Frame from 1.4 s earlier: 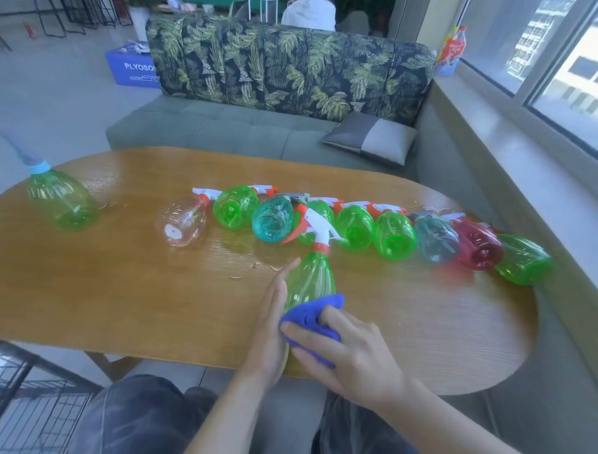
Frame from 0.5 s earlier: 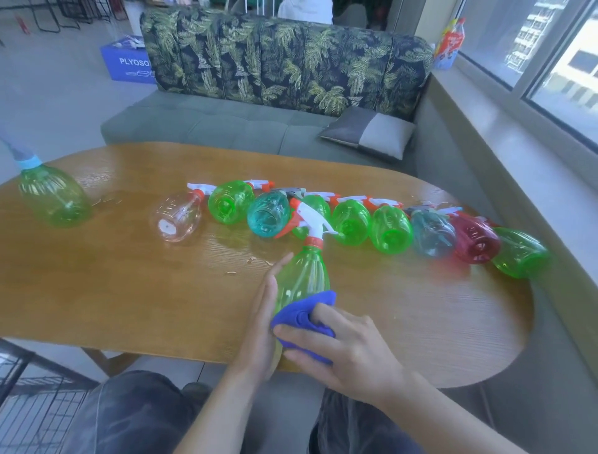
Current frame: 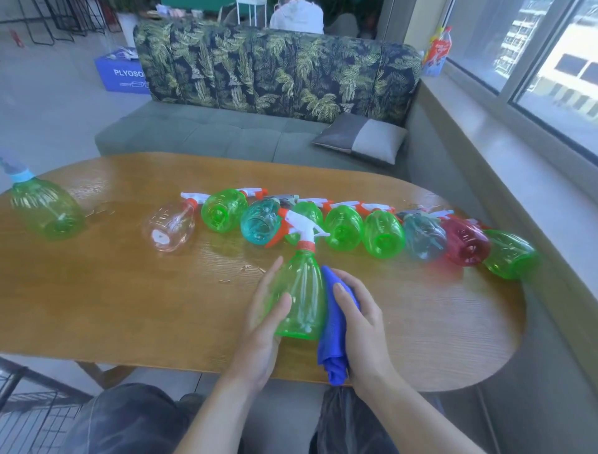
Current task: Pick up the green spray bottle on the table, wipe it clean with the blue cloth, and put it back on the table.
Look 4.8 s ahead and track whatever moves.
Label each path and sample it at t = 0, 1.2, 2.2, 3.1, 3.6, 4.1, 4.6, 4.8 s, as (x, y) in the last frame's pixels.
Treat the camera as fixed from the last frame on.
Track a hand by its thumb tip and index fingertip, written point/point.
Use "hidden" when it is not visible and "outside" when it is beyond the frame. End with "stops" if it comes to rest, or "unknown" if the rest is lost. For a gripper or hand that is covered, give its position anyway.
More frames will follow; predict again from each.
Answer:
blue cloth: (333, 323) (297, 339) (330, 277) (335, 308) (327, 317) (318, 275) (294, 341) (327, 282)
left hand: (297, 294)/(289, 257) (273, 284)/(287, 256) (283, 286)/(297, 262) (296, 295)/(285, 259) (283, 287)/(289, 261) stops
right hand: (335, 285)/(327, 274) (291, 358)/(277, 342) (311, 257)/(303, 243) (324, 286)/(335, 261) (332, 293)/(330, 269) (310, 258)/(306, 242) (288, 362)/(280, 342) (314, 273)/(308, 254)

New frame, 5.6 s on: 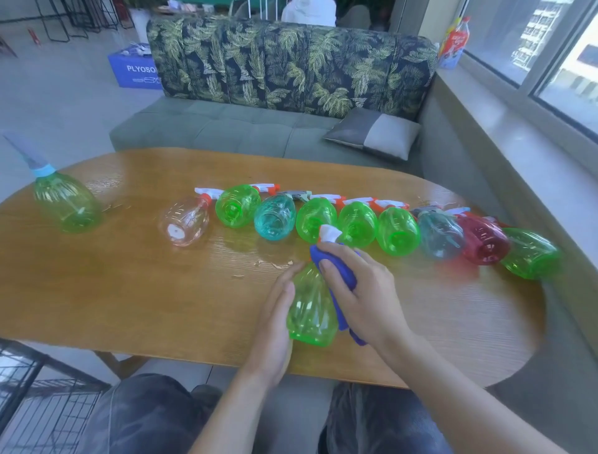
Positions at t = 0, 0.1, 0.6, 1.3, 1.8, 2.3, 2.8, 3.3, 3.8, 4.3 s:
blue cloth: (341, 277) (326, 280) (322, 330) (356, 321) (348, 277) (318, 343) (324, 295) (348, 277) (320, 327) (356, 329)
left hand: (295, 282)/(307, 261) (291, 280)/(303, 262) (292, 277)/(299, 258) (314, 294)/(308, 256) (299, 289)/(307, 259) (298, 285)/(310, 256) (294, 283)/(305, 257) (298, 289)/(310, 261) (297, 289)/(311, 264) (327, 310)/(306, 259)
right hand: (326, 260)/(320, 244) (314, 275)/(308, 259) (316, 342)/(308, 318) (358, 290)/(350, 274) (336, 255)/(328, 242) (307, 360)/(298, 344) (312, 298)/(304, 280) (335, 259)/(328, 243) (308, 338)/(297, 319) (355, 290)/(354, 276)

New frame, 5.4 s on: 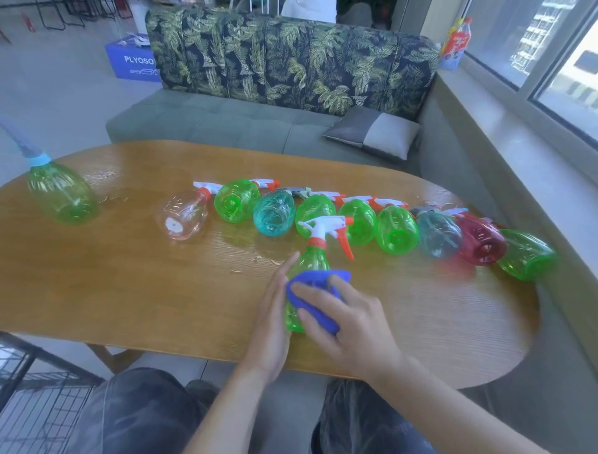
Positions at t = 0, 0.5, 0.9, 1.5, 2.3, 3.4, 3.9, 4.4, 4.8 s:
green spray bottle with white and orange trigger: (309, 276) (316, 286) (316, 280) (307, 289) (312, 281) (313, 283) (315, 275) (318, 272) (315, 278)
blue cloth: (317, 294) (345, 271) (318, 319) (326, 284) (360, 322) (333, 274) (321, 317) (323, 296) (334, 325)
left hand: (289, 274)/(302, 252) (299, 277)/(312, 253) (295, 280)/(310, 255) (294, 279)/(310, 258) (315, 294)/(300, 252) (304, 283)/(310, 253) (297, 279)/(304, 249) stops
right hand: (305, 304)/(298, 285) (328, 255)/(322, 239) (307, 333)/(297, 315) (314, 283)/(308, 267) (358, 292)/(348, 277) (325, 268)/(323, 245) (311, 329)/(299, 312) (310, 303)/(303, 282) (317, 341)/(314, 314)

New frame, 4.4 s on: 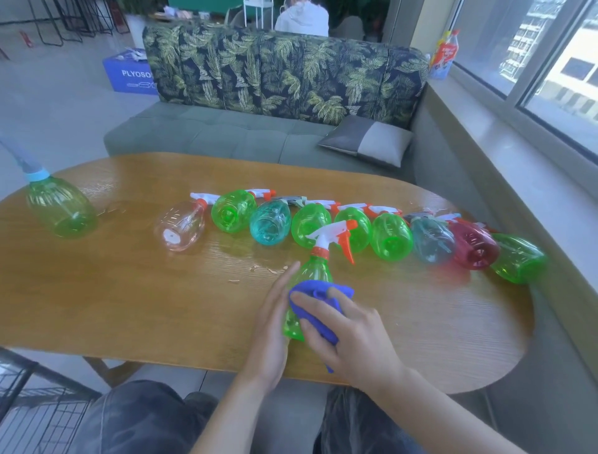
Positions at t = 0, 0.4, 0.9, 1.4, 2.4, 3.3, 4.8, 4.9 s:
green spray bottle with white and orange trigger: (313, 280) (310, 286) (317, 286) (310, 291) (311, 287) (309, 284) (303, 288) (301, 288)
blue cloth: (319, 303) (330, 332) (356, 315) (331, 281) (314, 341) (329, 317) (341, 292) (332, 291)
left hand: (295, 284)/(304, 261) (292, 284)/(296, 262) (308, 295)/(300, 254) (297, 286)/(304, 259) (289, 282)/(302, 259) (296, 284)/(299, 260) (309, 295)/(294, 261) (307, 292)/(292, 261)
right hand: (306, 311)/(298, 290) (313, 349)/(309, 321) (352, 287)/(346, 272) (322, 272)/(315, 257) (304, 353)/(289, 338) (322, 322)/(310, 303) (328, 282)/(328, 252) (321, 282)/(321, 253)

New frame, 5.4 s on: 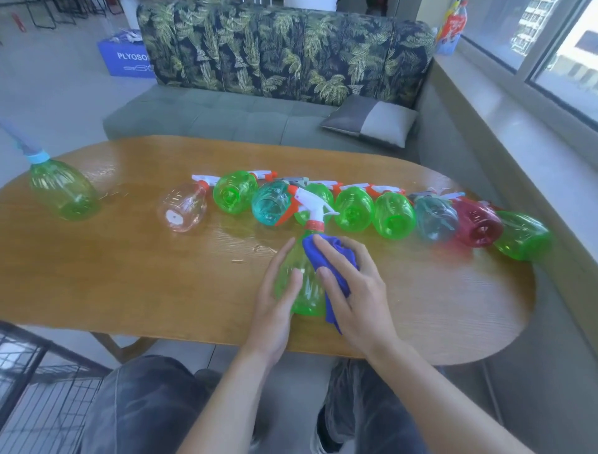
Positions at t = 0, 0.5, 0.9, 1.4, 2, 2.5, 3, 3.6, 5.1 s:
green spray bottle with white and orange trigger: (306, 265) (316, 274) (315, 273) (317, 276) (318, 277) (317, 276) (318, 277) (320, 279) (298, 250)
blue cloth: (331, 267) (357, 224) (347, 221) (340, 216) (330, 217) (355, 212) (353, 218) (356, 220) (344, 289)
left hand: (306, 263)/(298, 236) (322, 290)/(307, 247) (325, 296)/(308, 249) (327, 302)/(311, 251) (330, 301)/(313, 253) (328, 303)/(311, 252) (329, 302)/(311, 252) (331, 309)/(317, 258) (307, 274)/(286, 231)
right hand: (326, 264)/(319, 237) (349, 224)/(346, 211) (342, 229)/(337, 217) (335, 222)/(331, 209) (325, 225)/(317, 213) (346, 211)/(342, 199) (341, 196)/(332, 186) (340, 201)/(332, 193) (343, 263)/(342, 249)

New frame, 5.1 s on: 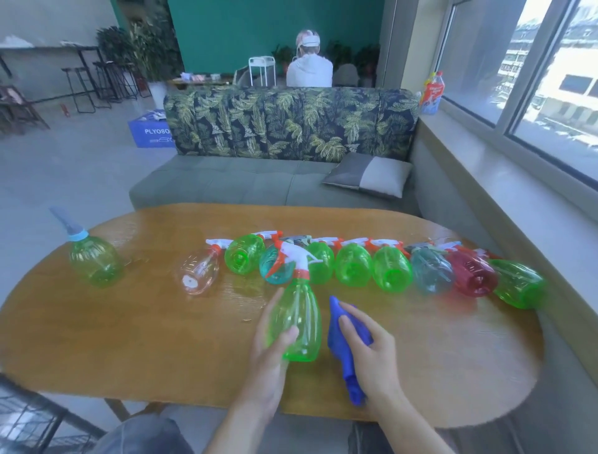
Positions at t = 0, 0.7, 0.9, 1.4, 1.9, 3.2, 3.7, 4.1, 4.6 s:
green spray bottle with white and orange trigger: (298, 308) (294, 320) (291, 320) (290, 319) (284, 325) (290, 331) stops
blue cloth: (344, 344) (332, 355) (331, 353) (327, 352) (324, 355) (315, 273) (297, 293) (331, 298) (338, 307)
left hand: (306, 332)/(287, 290) (288, 339)/(277, 297) (297, 337)/(280, 299) (290, 330)/(278, 296) (283, 332)/(274, 298) (295, 341)/(283, 304) (290, 340)/(280, 302) stops
right hand: (341, 317)/(339, 305) (327, 333)/(323, 319) (326, 333)/(322, 318) (322, 333)/(318, 317) (317, 342)/(312, 325) (310, 277)/(305, 267) (293, 301)/(285, 289) (330, 307)/(322, 295) (333, 310)/(323, 298)

